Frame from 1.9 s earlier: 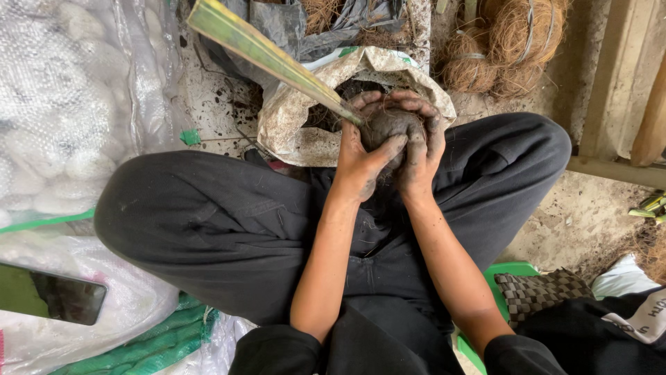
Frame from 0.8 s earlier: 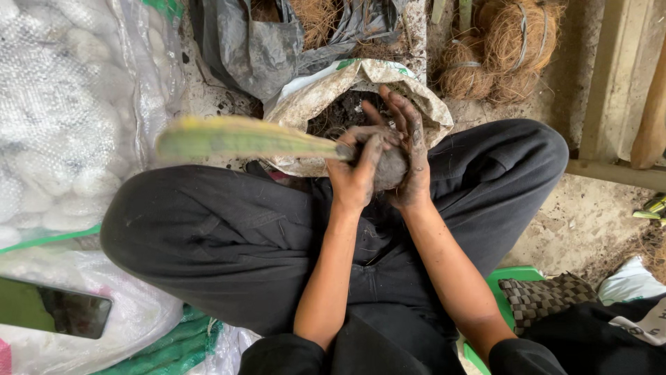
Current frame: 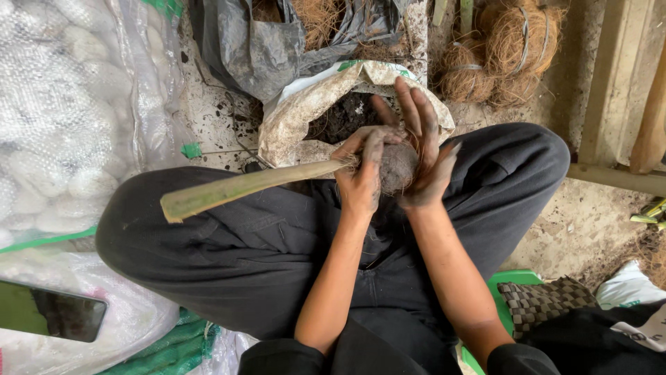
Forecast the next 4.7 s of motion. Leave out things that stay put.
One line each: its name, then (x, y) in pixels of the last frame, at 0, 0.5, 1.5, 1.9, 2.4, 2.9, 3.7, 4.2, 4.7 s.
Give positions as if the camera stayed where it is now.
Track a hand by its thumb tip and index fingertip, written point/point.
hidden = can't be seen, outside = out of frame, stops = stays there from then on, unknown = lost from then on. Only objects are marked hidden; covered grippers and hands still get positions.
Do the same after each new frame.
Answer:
soil ball with a long green leaf: (387, 165) (389, 178) (305, 163) (316, 162) (327, 157) (342, 155) (339, 146) (346, 150) (358, 160)
left hand: (381, 137)/(388, 129) (391, 145)/(395, 113) (286, 144)/(273, 119) (300, 141)/(285, 118) (309, 126)/(305, 117) (331, 129)/(324, 109) (328, 127)/(325, 111) (342, 129)/(342, 113) (361, 142)/(359, 124)
right hand: (456, 152)/(414, 103) (413, 180)/(393, 149) (356, 164)/(363, 136) (354, 144)/(321, 114) (337, 137)/(339, 114) (396, 105)/(374, 101) (397, 97)/(385, 112) (387, 118)/(387, 103) (393, 110)/(384, 93)

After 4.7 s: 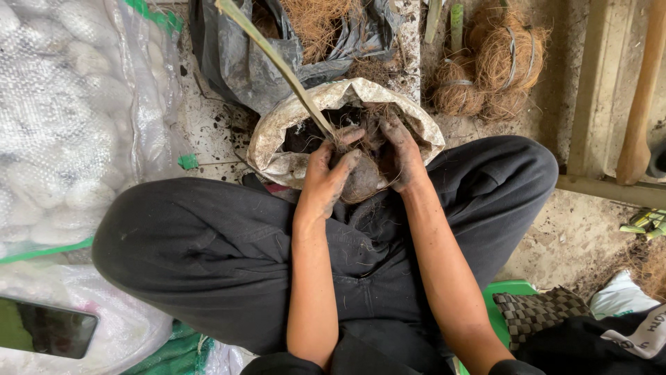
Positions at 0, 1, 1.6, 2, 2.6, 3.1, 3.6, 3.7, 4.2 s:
soil ball with a long green leaf: (354, 171) (336, 161) (339, 159) (341, 161) (340, 159) (337, 159) (333, 157) stops
left hand: (356, 154)/(355, 136) (322, 149)/(310, 112) (327, 144)/(321, 108) (328, 147)/(325, 108) (327, 144)/(327, 110) (324, 146)/(325, 111) (320, 142)/(318, 111) (318, 142)/(317, 111) (314, 143)/(312, 119)
right hand: (387, 123)/(379, 106) (386, 110)/(387, 138) (388, 118)/(373, 118) (402, 106)/(392, 143) (383, 117)/(374, 118) (388, 107)/(378, 136) (400, 109)/(372, 130) (400, 106)/(383, 140) (388, 104)/(363, 115)

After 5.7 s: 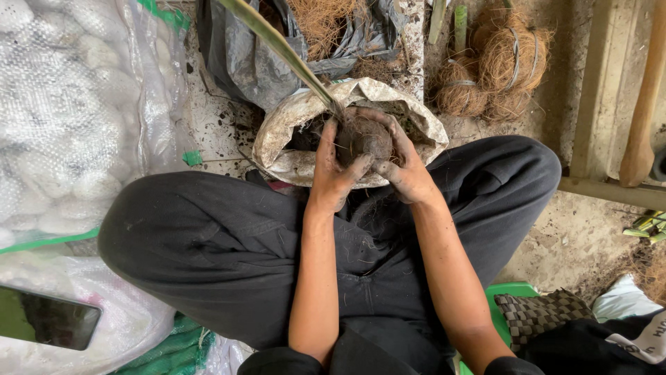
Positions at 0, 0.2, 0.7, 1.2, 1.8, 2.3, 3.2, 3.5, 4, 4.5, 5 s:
soil ball with a long green leaf: (361, 141) (367, 145) (366, 145) (361, 145) (368, 159) (366, 147) (364, 143) (369, 140) (365, 147) (360, 154) (364, 158)
left hand: (370, 159)/(350, 110) (367, 159)/(356, 115) (370, 162)/(357, 115) (361, 149)/(355, 120) (368, 155)/(363, 129) (365, 147)/(360, 126) (358, 149)/(341, 115) (371, 152)/(354, 112) (365, 151)/(350, 118) (362, 148)/(356, 130) (366, 146)/(362, 129)
right hand: (379, 167)/(367, 113) (370, 168)/(368, 123) (386, 155)/(374, 126) (374, 159)/(371, 130) (381, 148)/(381, 129) (372, 155)/(375, 126) (367, 178)/(379, 115) (373, 167)/(382, 116) (381, 151)/(396, 118) (377, 153)/(376, 132) (392, 146)/(380, 125)

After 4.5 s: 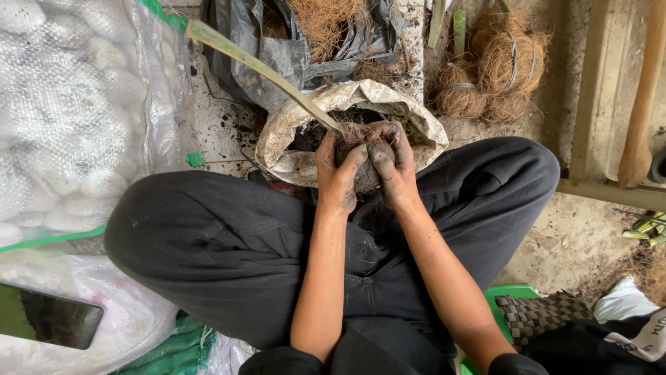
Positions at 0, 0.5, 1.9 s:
right hand: (378, 154)/(377, 133) (393, 147)/(381, 127) (398, 132)/(381, 109)

